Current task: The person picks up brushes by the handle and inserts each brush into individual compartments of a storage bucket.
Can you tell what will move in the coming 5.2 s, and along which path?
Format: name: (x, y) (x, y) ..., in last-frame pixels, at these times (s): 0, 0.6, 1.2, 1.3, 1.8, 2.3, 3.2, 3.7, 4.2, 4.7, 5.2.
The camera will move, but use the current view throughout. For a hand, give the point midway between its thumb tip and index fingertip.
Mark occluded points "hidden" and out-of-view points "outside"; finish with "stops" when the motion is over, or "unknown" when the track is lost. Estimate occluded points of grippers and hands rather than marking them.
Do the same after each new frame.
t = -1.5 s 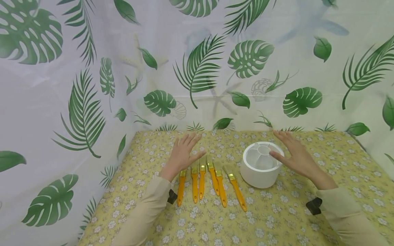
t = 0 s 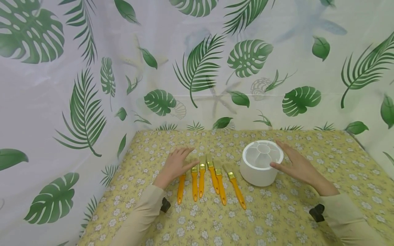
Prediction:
orange-handled paintbrush: (182, 184) (182, 184) (182, 184) (182, 184) (182, 184) (182, 183) (180, 182) (179, 181) (178, 180) (176, 177) (178, 173)
left hand: (202, 152) (199, 157) (195, 161) (194, 163) (191, 170) (190, 174) (189, 174) (188, 174) (187, 173) (187, 169) (188, 165)

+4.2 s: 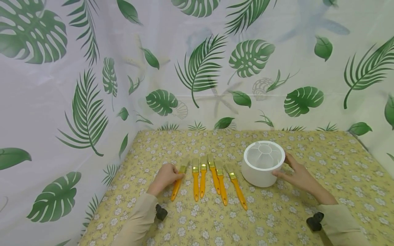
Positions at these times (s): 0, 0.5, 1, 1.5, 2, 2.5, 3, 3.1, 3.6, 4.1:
orange-handled paintbrush: (179, 180) (177, 176) (179, 173) (181, 170) (184, 165) (187, 162) (189, 160) (189, 159) (192, 156) (196, 154)
left hand: (188, 173) (189, 169) (189, 165) (191, 161) (192, 158) (195, 157) (196, 155) (196, 155) (199, 153) (202, 152)

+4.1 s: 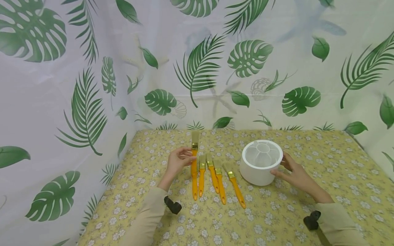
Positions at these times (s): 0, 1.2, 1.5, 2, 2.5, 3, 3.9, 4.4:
orange-handled paintbrush: (195, 154) (202, 152) (204, 152) (207, 150) (210, 151) (214, 149) (220, 148) (223, 147)
left hand: (201, 151) (208, 150) (209, 149) (212, 148) (214, 148) (218, 147) (224, 146) (226, 145)

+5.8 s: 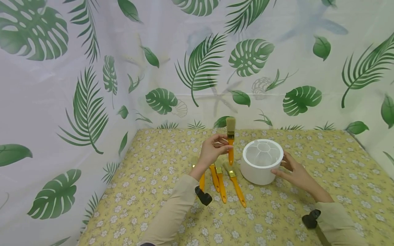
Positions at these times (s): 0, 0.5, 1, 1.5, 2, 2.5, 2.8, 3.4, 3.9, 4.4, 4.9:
orange-handled paintbrush: (231, 141) (232, 141) (235, 139) (237, 137) (241, 136) (245, 136) (246, 136) (251, 138) (253, 139) (254, 142) (255, 142)
left hand: (233, 141) (235, 140) (237, 139) (240, 137) (243, 136) (246, 136) (248, 136) (252, 137) (254, 139) (255, 141) (256, 143)

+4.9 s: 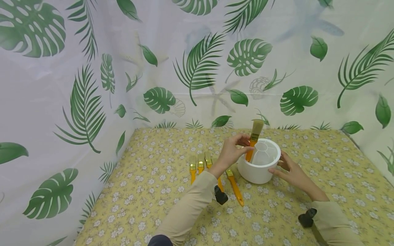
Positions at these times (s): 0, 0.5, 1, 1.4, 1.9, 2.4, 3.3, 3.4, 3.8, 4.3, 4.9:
orange-handled paintbrush: (253, 141) (253, 143) (248, 149) stops
left hand: (254, 142) (254, 143) (250, 144) (247, 145) (244, 145) (242, 146) (233, 147) (233, 147) (230, 148) (226, 149) (222, 152)

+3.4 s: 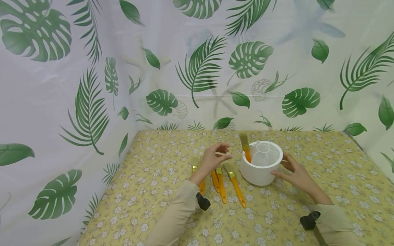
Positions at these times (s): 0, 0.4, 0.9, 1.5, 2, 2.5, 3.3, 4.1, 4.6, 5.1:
orange-handled paintbrush: (195, 169) (195, 169) (195, 169) (195, 169) (195, 169) (195, 169) (195, 169) (195, 169) (195, 169) (196, 181)
left hand: (235, 149) (232, 150) (227, 151) (224, 153) (219, 155) (216, 157) (211, 161) (207, 165) (204, 166) (202, 168)

